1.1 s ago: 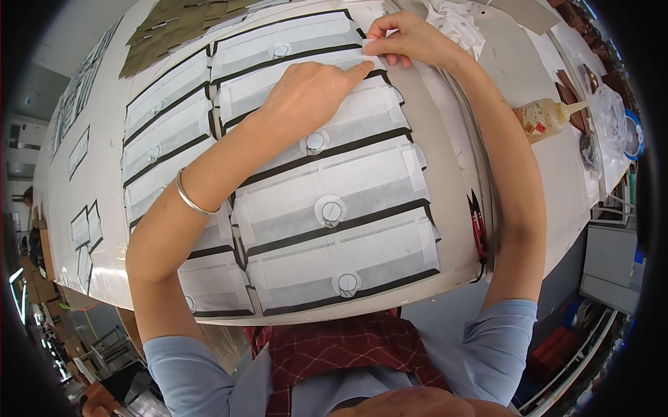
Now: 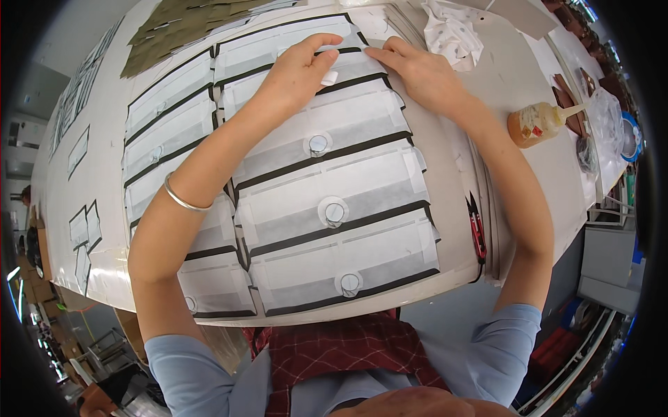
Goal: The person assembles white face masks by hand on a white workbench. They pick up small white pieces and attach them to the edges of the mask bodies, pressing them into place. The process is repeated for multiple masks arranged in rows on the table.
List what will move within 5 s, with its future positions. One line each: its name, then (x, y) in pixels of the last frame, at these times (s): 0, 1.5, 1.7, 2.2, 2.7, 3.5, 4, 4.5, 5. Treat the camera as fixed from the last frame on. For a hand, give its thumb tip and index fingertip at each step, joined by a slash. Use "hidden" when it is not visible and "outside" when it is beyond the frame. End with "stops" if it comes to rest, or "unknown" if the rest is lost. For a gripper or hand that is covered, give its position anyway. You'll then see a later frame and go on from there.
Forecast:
small translucent white adhesive strip: (330, 78) (354, 49) (358, 57) (433, 84) (377, 53) (353, 33) (353, 36) (354, 35) hidden
small white backing paper: (330, 78) (359, 39) (380, 42) hidden hidden hidden hidden hidden hidden
left hand: (337, 53)/(343, 46) (350, 56)/(349, 65) (354, 62)/(351, 70) (334, 37)/(346, 61) (342, 43)/(345, 50) (324, 55)/(345, 42) (321, 59)/(353, 44) (328, 48)/(346, 33) (331, 41)/(349, 28)
right hand: (400, 69)/(371, 50) (362, 46)/(356, 44) (366, 52)/(365, 49) (438, 89)/(437, 78) (379, 48)/(386, 51) (349, 36)/(359, 37) (348, 37)/(359, 36) (357, 16)/(361, 19) (390, 31)/(390, 28)

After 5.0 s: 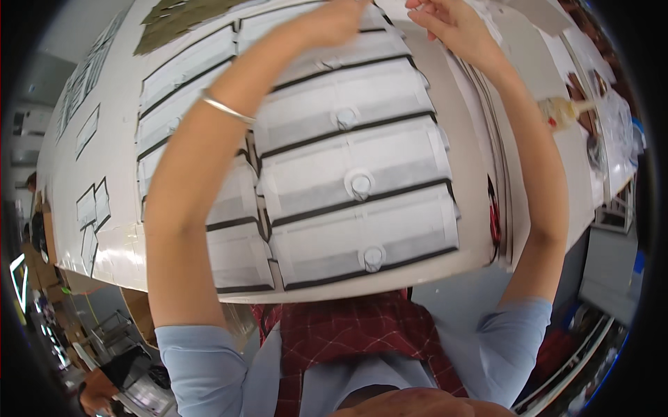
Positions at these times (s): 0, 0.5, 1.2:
left hand: (351, 22)/(368, 10) (418, 217)/(440, 190) (422, 235)/(450, 202)
right hand: (411, 14)/(410, 11) (488, 227)/(479, 210) (455, 234)/(451, 212)

